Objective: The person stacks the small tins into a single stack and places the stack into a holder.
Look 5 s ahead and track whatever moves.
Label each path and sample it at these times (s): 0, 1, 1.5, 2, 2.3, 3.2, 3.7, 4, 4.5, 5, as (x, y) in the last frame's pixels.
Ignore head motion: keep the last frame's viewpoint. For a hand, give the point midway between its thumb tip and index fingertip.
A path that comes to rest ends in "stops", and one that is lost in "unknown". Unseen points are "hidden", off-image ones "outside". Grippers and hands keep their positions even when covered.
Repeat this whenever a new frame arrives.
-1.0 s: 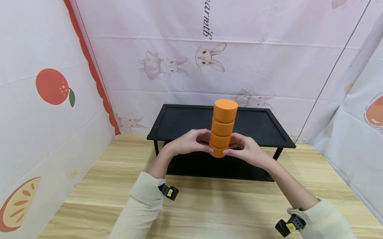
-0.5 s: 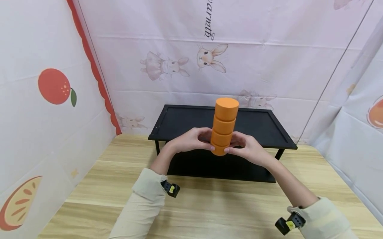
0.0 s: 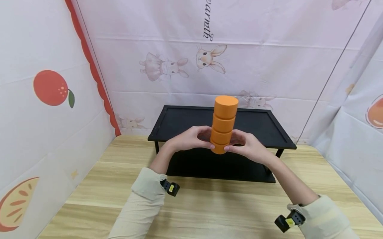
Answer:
stack of orange tins: (223, 125) (222, 119) (221, 116) (220, 115) (220, 114) (217, 112) (218, 111) stops
left hand: (213, 140) (213, 135) (212, 132) (212, 130) (212, 128) (210, 127) (210, 125) (210, 124) stops
right hand: (221, 142) (221, 136) (220, 133) (219, 131) (219, 130) (217, 128) stops

